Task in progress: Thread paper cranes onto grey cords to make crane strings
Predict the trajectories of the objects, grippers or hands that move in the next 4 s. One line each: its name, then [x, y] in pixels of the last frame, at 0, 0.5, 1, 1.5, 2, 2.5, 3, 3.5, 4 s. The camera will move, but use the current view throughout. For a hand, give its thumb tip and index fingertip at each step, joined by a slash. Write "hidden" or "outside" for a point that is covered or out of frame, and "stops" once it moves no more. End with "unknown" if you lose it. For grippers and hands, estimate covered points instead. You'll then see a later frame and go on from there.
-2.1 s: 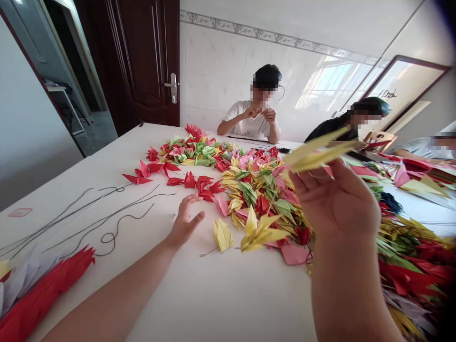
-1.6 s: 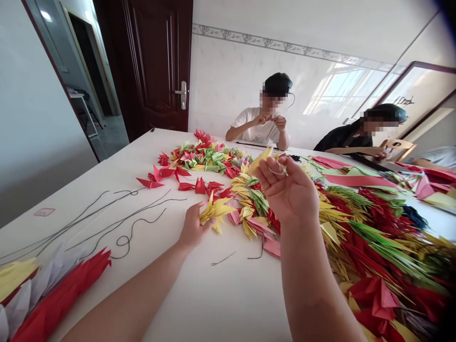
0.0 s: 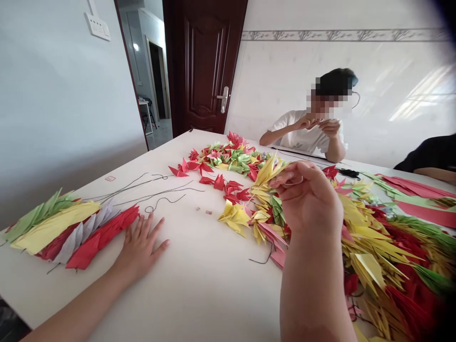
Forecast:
string of yellow paper cranes: [239, 211] [240, 217] [241, 221] [241, 220] [241, 222] [241, 215] [223, 210] [218, 211] [216, 225]
string of red paper cranes: [103, 237] [107, 235] [112, 238] [114, 238] [101, 236] stops
left hand: [165, 242]/[161, 221] [162, 230]/[157, 215] [174, 250]/[175, 226] [170, 246]/[173, 223] [142, 245]/[144, 217] unknown
right hand: [295, 165]/[288, 172] [290, 165]/[283, 173] [280, 167]/[274, 177] [268, 173]/[263, 181] [265, 172]/[260, 181] [291, 166]/[281, 173] [264, 175]/[258, 174] [224, 198]/[231, 204] [216, 227]/[226, 223]

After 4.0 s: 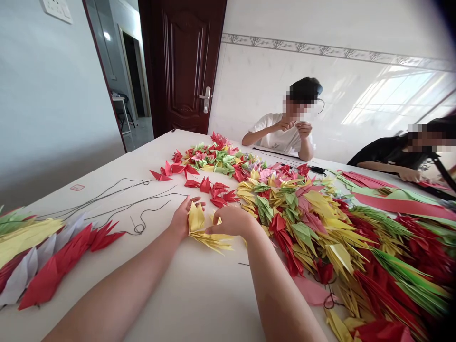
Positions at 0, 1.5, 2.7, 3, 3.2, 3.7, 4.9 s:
left hand: [190, 195]/[198, 198] [202, 244]/[197, 224] [203, 239]/[198, 236] [206, 251]/[201, 221] [203, 247]/[197, 222] [203, 248]/[200, 229] [199, 240]/[197, 227]
right hand: [205, 233]/[215, 227] [217, 214]/[227, 221] [219, 207]/[217, 207] [216, 209]/[216, 210] [200, 236]/[200, 224] [219, 213]/[216, 215] [222, 222]/[216, 216]

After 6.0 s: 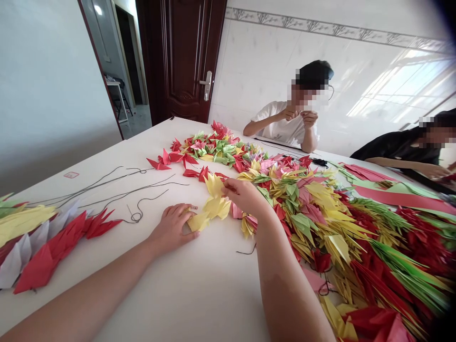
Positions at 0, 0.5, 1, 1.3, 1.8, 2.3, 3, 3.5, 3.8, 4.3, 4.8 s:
string of yellow paper cranes: [213, 205] [209, 209] [196, 209] [193, 210] [194, 210] [197, 205] [193, 200] [195, 202] [199, 206] [197, 213] [196, 214]
left hand: [198, 232]/[196, 217] [198, 232]/[197, 218] [198, 232]/[197, 216] [198, 232]/[197, 217] [198, 232]/[197, 217] [199, 228]/[198, 213] [191, 215]/[187, 208] [184, 219]/[189, 206] [191, 217]/[190, 218] [197, 225]/[194, 205] [194, 224]/[196, 209]
right hand: [225, 190]/[224, 194] [221, 195]/[221, 194] [205, 207]/[205, 203] [198, 206]/[202, 201] [197, 207]/[199, 208] [202, 190]/[208, 199] [203, 189]/[201, 185] [210, 185]/[209, 180] [209, 203]/[208, 192] [220, 194]/[216, 193] [210, 208]/[209, 208]

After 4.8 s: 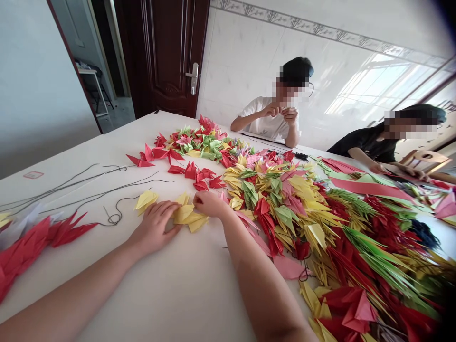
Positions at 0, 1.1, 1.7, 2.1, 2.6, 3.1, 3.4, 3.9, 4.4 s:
string of yellow paper cranes: [182, 212] [183, 215] [179, 202] [179, 204] [180, 204] [178, 203] [179, 203] [178, 203] [170, 243]
left hand: [179, 223]/[181, 207] [147, 198]/[138, 188] [140, 200]/[132, 193] [143, 201]/[135, 186] [145, 204]/[138, 193] [143, 200]/[134, 185] [143, 203]/[139, 190] [141, 200]/[142, 192] [139, 198]/[141, 193]
right hand: [196, 205]/[195, 206] [255, 183]/[255, 183] [262, 185]/[260, 182] [253, 189]/[249, 185] [255, 189]/[251, 183] [250, 185]/[251, 185] [251, 185]/[251, 185] [257, 182]/[253, 182] [234, 221]/[230, 226]

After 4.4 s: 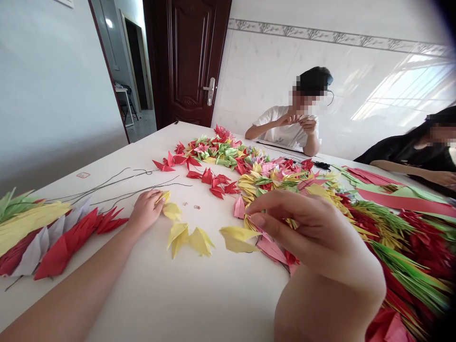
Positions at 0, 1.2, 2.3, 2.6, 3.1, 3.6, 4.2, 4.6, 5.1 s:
left hand: [163, 198]/[164, 193] [191, 189]/[194, 192] [191, 189]/[192, 190] [194, 192]/[193, 193] [191, 187]/[190, 190] [194, 191]/[193, 193] stops
right hand: [252, 213]/[248, 219] [196, 196]/[199, 193] [201, 202]/[203, 196] [199, 200]/[200, 203] [201, 207]/[200, 201] [197, 202]/[197, 203] [193, 202]/[195, 203] stops

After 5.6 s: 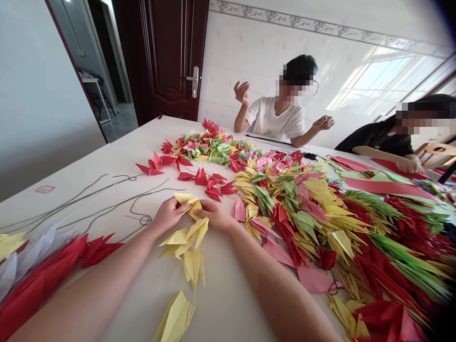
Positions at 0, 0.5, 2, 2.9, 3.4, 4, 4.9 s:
right hand: [192, 211]/[192, 211] [192, 213]/[196, 213] [195, 206]/[197, 211] [195, 204]/[196, 210] [196, 202]/[195, 209] [196, 203]/[196, 209] [199, 200]/[199, 207]

